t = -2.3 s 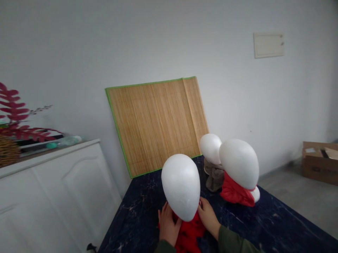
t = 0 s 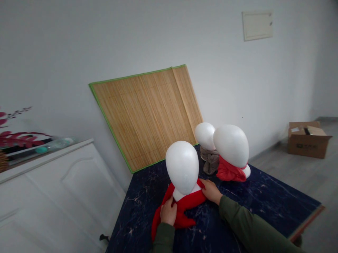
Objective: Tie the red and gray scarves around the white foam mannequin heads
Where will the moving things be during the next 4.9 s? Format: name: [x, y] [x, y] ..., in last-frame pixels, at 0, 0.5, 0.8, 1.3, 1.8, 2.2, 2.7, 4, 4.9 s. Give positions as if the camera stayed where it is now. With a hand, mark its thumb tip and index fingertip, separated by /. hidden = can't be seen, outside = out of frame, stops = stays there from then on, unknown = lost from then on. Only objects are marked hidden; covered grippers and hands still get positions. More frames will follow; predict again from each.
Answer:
white foam mannequin head: [183, 171] [188, 175] [181, 174] [177, 179] [162, 177] [116, 182] [137, 178] [130, 178] [130, 178]
dark red scarf: [182, 209] [185, 217] [188, 215] [188, 215] [188, 217] [181, 205] [182, 207] [178, 209] [196, 197]
left hand: [174, 203]/[174, 195] [175, 194]/[179, 192] [171, 195]/[176, 194] [166, 200]/[167, 210] [160, 201]/[164, 210] [133, 204]/[138, 208] [137, 202]/[140, 212] [170, 203]/[169, 203] unknown
right hand: [205, 189]/[197, 180] [201, 183]/[197, 179] [205, 183]/[203, 176] [204, 182]/[202, 176] [203, 183]/[200, 178] [201, 185]/[198, 180] [200, 186]/[197, 181] [187, 208]/[186, 191] [222, 179]/[215, 180]

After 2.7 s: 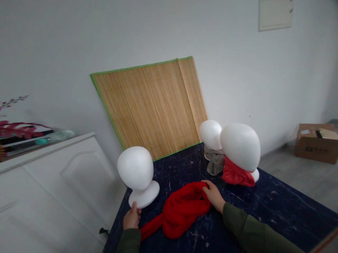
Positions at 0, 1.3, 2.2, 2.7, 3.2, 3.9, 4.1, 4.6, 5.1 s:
dark red scarf: [183, 208] [180, 211] [199, 200] [182, 222] [177, 199] [187, 225] [181, 213] [177, 207] [178, 205]
white foam mannequin head: [241, 151] [241, 151] [241, 151] [241, 151] [241, 151] [241, 151] [240, 151] [233, 152] [232, 152]
left hand: [138, 200]/[140, 210] [171, 204]/[170, 203] unknown
right hand: [203, 188]/[200, 182] [190, 211]/[189, 192] [229, 183]/[220, 184] outside/[198, 248] unknown

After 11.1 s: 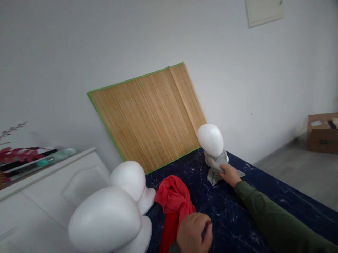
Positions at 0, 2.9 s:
white foam mannequin head: [211, 144] [236, 157]
gray scarf: [218, 167] [167, 217]
right hand: [216, 172]/[215, 171] [234, 181]/[241, 171]

